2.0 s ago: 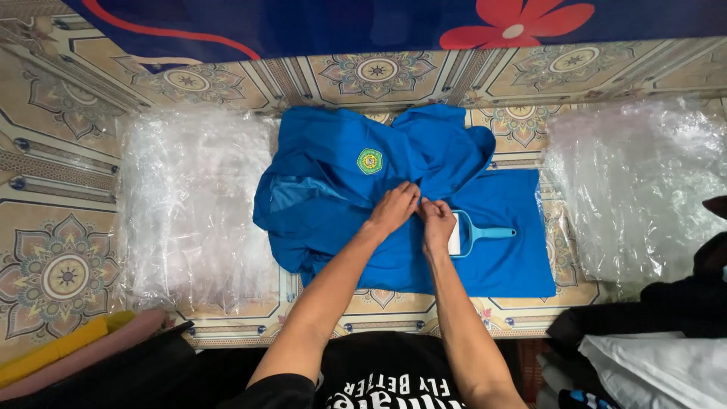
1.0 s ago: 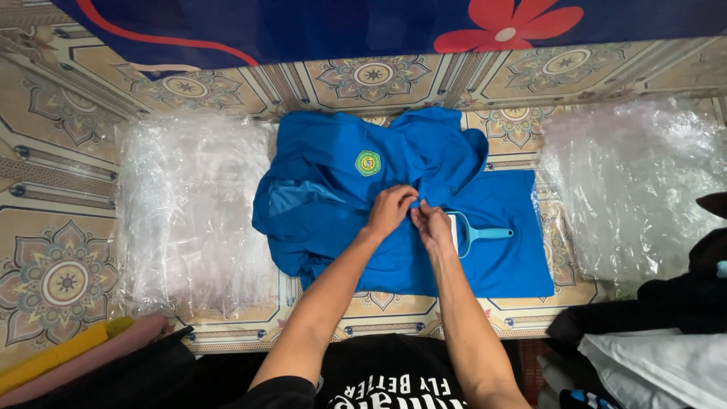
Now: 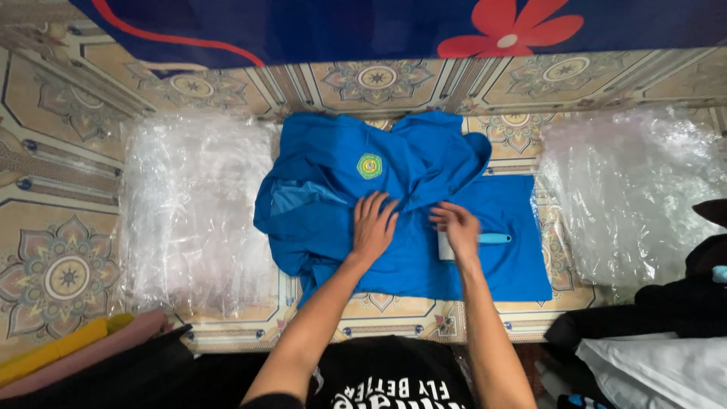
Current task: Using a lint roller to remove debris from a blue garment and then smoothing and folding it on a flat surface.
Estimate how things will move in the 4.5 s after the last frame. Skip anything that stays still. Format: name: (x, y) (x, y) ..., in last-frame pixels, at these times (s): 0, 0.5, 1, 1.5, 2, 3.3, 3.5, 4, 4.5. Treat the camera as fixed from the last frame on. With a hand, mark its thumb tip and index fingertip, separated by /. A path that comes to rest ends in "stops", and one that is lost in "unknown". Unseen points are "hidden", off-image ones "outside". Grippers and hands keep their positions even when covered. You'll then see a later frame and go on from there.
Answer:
light blue lint roller: (459, 241) (488, 242) (464, 221) (422, 235) (420, 266) (366, 223) (350, 218) (404, 216) (336, 225)
left hand: (397, 214)/(398, 202) (364, 200)/(360, 180) (379, 266)/(367, 238) (380, 269)/(365, 239) (368, 280)/(359, 250) (298, 218)/(268, 195) (299, 248)/(275, 234) (310, 270)/(285, 249) (290, 260)/(268, 244)
right hand: (445, 211)/(441, 205) (517, 271)/(504, 235) (467, 236)/(469, 223) (433, 256)/(433, 236) (442, 280)/(428, 262) (388, 233)/(377, 220) (378, 235)/(366, 215) (439, 229)/(429, 207) (363, 234)/(347, 220)

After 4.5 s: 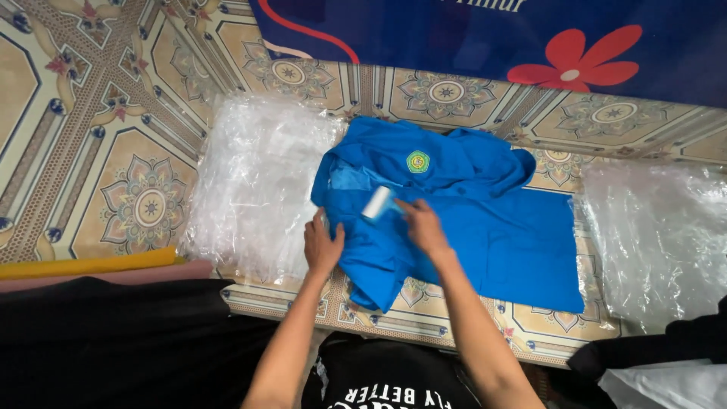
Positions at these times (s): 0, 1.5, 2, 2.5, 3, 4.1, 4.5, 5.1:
blue jacket with green badge: (438, 212) (437, 214) (438, 211) (435, 212) (421, 228) (416, 231) stops
light blue lint roller: (383, 206) (364, 219) (474, 246) (506, 259) (490, 263) (493, 278) stops
left hand: (339, 227)/(322, 210) (317, 210)/(323, 199) (404, 263)/(407, 248) (403, 257)/(408, 254) (382, 282)/(376, 278) (380, 216)/(383, 214) (369, 243)/(371, 236) (367, 182)/(361, 162)
right hand: (406, 218)/(394, 203) (392, 228)/(377, 214) (506, 260)/(485, 244) (528, 267)/(523, 253) (514, 281)/(508, 265) (510, 224)/(519, 207) (531, 274)/(546, 271) (507, 183)/(499, 162)

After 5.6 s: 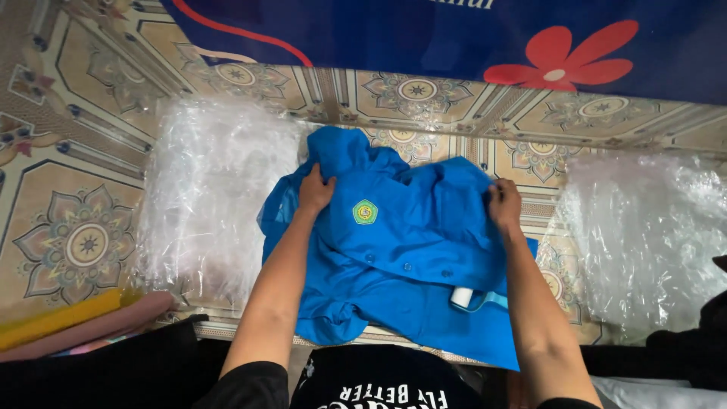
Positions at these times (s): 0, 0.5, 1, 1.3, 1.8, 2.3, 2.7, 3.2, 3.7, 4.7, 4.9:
blue jacket with green badge: (393, 244) (413, 262) (407, 251) (409, 252) (409, 255) (406, 250) (404, 263) (397, 280) stops
light blue lint roller: (471, 299) (471, 299) (482, 302) (473, 305) (455, 254) (458, 256) (462, 271) (514, 248) (522, 249) (522, 257) (506, 274)
left hand: (335, 177)/(319, 163) (292, 196)/(294, 206) (304, 244)/(274, 223) (291, 234)/(276, 232) (294, 240)/(263, 224) (300, 247)/(297, 234) (273, 257)/(274, 256) (397, 283)/(400, 252) (402, 306)/(400, 269) (405, 288)/(406, 250) (405, 297)/(405, 259)
right hand: (491, 184)/(490, 184) (572, 202)/(574, 202) (491, 309)/(515, 287) (494, 318)/(495, 302) (472, 268)/(478, 258) (468, 278)/(481, 261) (479, 296)/(484, 279) (505, 267)/(519, 258) (520, 269)/(533, 259) (518, 271)/(529, 262) (516, 272)/(526, 268)

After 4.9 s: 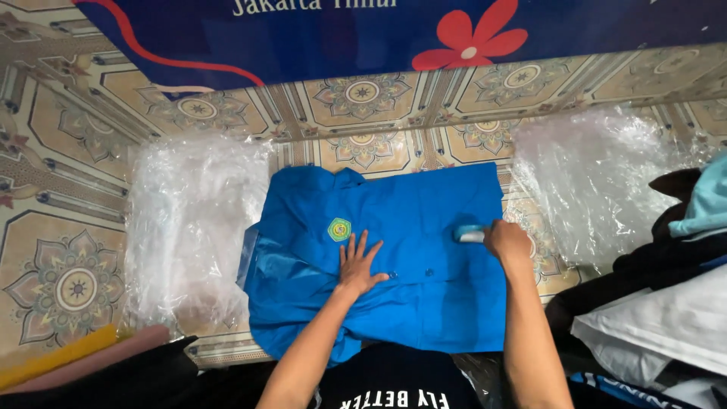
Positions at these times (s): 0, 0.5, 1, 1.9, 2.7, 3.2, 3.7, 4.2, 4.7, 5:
blue jacket with green badge: (375, 259) (375, 259) (375, 259) (375, 259) (375, 259) (375, 259) (375, 259) (399, 253) stops
light blue lint roller: (474, 235) (468, 207) (448, 212) (421, 208) (362, 250) (351, 207) (338, 226) (398, 211) (338, 229) (371, 226)
left hand: (388, 277)/(382, 242) (388, 278)/(380, 242) (387, 277)/(379, 241) (388, 281)/(376, 241) (339, 275)/(339, 261) (343, 280)/(341, 264) (343, 288)/(341, 267) (367, 269)/(371, 253) (296, 230)/(299, 199) (283, 217)/(287, 207)
right hand: (483, 232)/(492, 228) (480, 210)/(483, 202) (461, 217)/(463, 213) (429, 221)/(430, 206) (396, 257)/(374, 244) (375, 227)/(363, 207) (375, 237)/(352, 220) (428, 234)/(414, 214) (368, 247)/(350, 228) (410, 243)/(385, 222)

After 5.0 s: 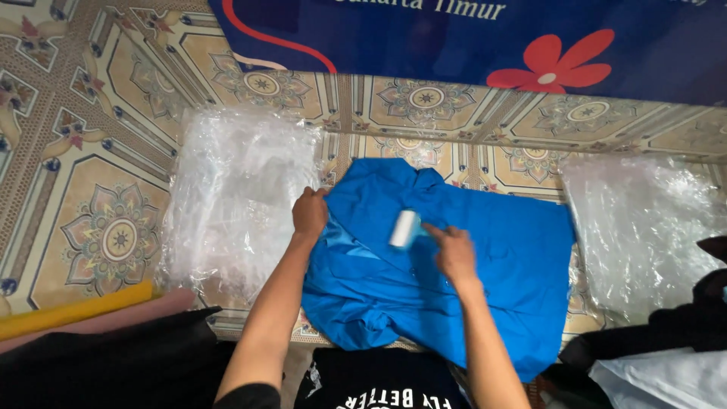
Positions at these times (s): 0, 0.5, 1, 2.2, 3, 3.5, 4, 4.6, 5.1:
blue jacket with green badge: (434, 261) (440, 261) (440, 262) (439, 267) (428, 273) (433, 284) (426, 288) (444, 264) (452, 172)
light blue lint roller: (410, 228) (364, 188) (358, 197) (485, 222) (454, 226) (470, 221) (468, 227) (541, 189) (581, 206)
left hand: (321, 203)/(326, 194) (368, 241)/(374, 229) (395, 276)/(396, 258) (397, 270)/(393, 258) (386, 208)/(393, 176) (406, 263)/(404, 246) (372, 269)/(385, 231) (370, 193)/(375, 171) (362, 184)/(352, 158)
right hand: (447, 252)/(425, 227) (388, 210)/(377, 189) (384, 215)/(371, 198) (512, 233)/(505, 221) (472, 252)/(471, 232) (493, 241)/(490, 212) (490, 246)/(488, 225) (546, 213)/(549, 206) (583, 234)/(594, 214)

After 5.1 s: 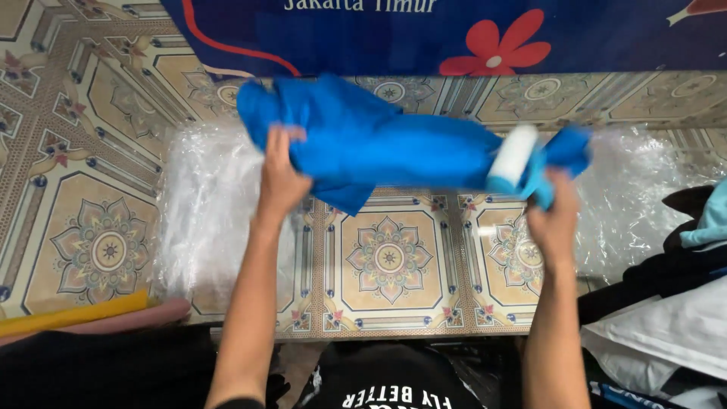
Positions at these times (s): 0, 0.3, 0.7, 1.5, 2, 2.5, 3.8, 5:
blue jacket with green badge: (398, 148) (380, 196) (381, 195) (381, 200) (384, 208) (386, 213) (390, 209) (390, 209)
light blue lint roller: (523, 167) (472, 229) (462, 218) (403, 191) (390, 244) (487, 211) (480, 217) (501, 217)
left hand: (320, 168)/(305, 143) (327, 243)/(317, 220) (360, 228)/(345, 207) (371, 242)/(377, 244) (358, 207)/(332, 195) (387, 241)/(381, 252) (388, 267)/(386, 215) (404, 253)/(400, 203)
right hand: (529, 193)/(534, 173) (475, 248)/(482, 238) (466, 239)/(473, 229) (404, 212)/(405, 203) (403, 257)/(394, 246) (482, 236)/(495, 223) (473, 247)/(487, 231) (499, 242)/(521, 223)

